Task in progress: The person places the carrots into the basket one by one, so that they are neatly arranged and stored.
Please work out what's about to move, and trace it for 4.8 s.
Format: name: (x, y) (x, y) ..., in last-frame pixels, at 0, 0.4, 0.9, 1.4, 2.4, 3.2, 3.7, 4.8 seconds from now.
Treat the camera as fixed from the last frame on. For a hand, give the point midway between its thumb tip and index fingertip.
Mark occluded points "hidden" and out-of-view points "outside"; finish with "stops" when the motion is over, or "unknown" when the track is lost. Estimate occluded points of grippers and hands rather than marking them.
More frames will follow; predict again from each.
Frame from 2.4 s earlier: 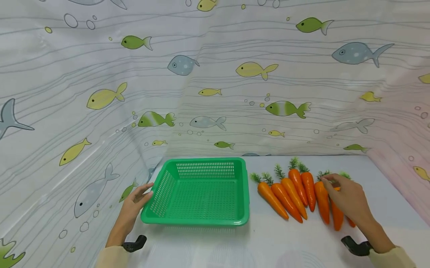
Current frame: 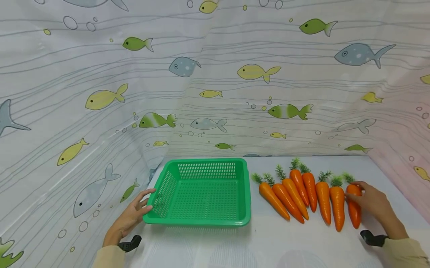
orange toy carrot: (354, 205) (356, 206) (359, 199) (343, 185) (307, 182) (281, 180) (261, 178) (206, 186)
right hand: (349, 191) (350, 192) (359, 184) (346, 170) (307, 167) (279, 165) (256, 163) (199, 172)

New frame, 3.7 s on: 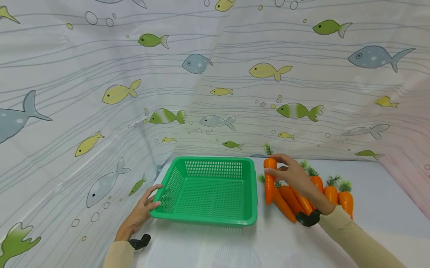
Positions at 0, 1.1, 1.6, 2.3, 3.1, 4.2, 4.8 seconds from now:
orange toy carrot: (270, 179) (214, 184) (200, 188) (189, 194) (183, 198) stops
right hand: (264, 164) (207, 171) (192, 177) (184, 184) (185, 185) (258, 162) (312, 178)

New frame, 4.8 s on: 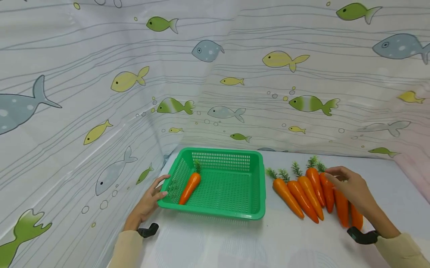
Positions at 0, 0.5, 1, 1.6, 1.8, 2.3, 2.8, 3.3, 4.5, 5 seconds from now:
orange toy carrot: (357, 214) (357, 214) (357, 214) (358, 210) (358, 211) (359, 210) (360, 201) (354, 193) (309, 181) (287, 176)
right hand: (323, 174) (348, 185) (355, 189) (353, 192) (352, 193) (352, 193) (355, 184) (349, 176) (304, 162) (282, 158)

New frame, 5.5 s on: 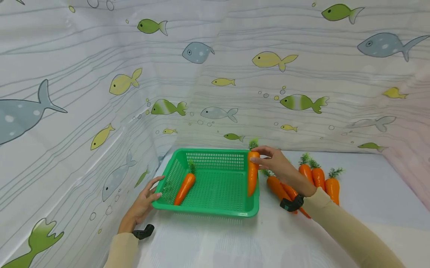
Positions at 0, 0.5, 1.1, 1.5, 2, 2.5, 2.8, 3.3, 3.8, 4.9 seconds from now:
orange toy carrot: (253, 172) (233, 177) (213, 178) (203, 183) (200, 188) (194, 190) stops
right hand: (248, 156) (227, 161) (207, 164) (197, 169) (194, 175) (193, 179) (192, 180) (191, 179) (192, 179) (216, 160)

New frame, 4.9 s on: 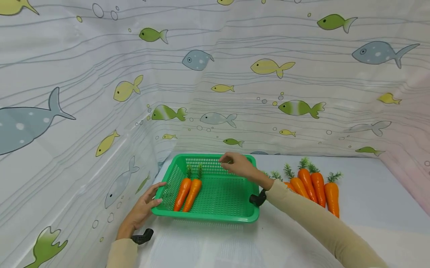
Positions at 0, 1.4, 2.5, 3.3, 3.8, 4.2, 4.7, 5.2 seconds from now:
orange toy carrot: (332, 199) (332, 199) (334, 205) (339, 200) (329, 193) (319, 188) (301, 181) (279, 179)
right hand: (216, 165) (327, 183) (327, 187) (334, 184) (324, 174) (313, 169) (297, 161) (275, 161)

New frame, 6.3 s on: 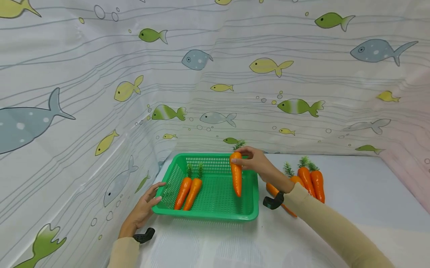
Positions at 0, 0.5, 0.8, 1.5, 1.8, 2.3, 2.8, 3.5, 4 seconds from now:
orange toy carrot: (236, 173) (218, 178) (211, 183) (207, 193) stops
right hand: (230, 158) (210, 164) (203, 170) (199, 182) (201, 184) (205, 177) (222, 164) (287, 166) (312, 175)

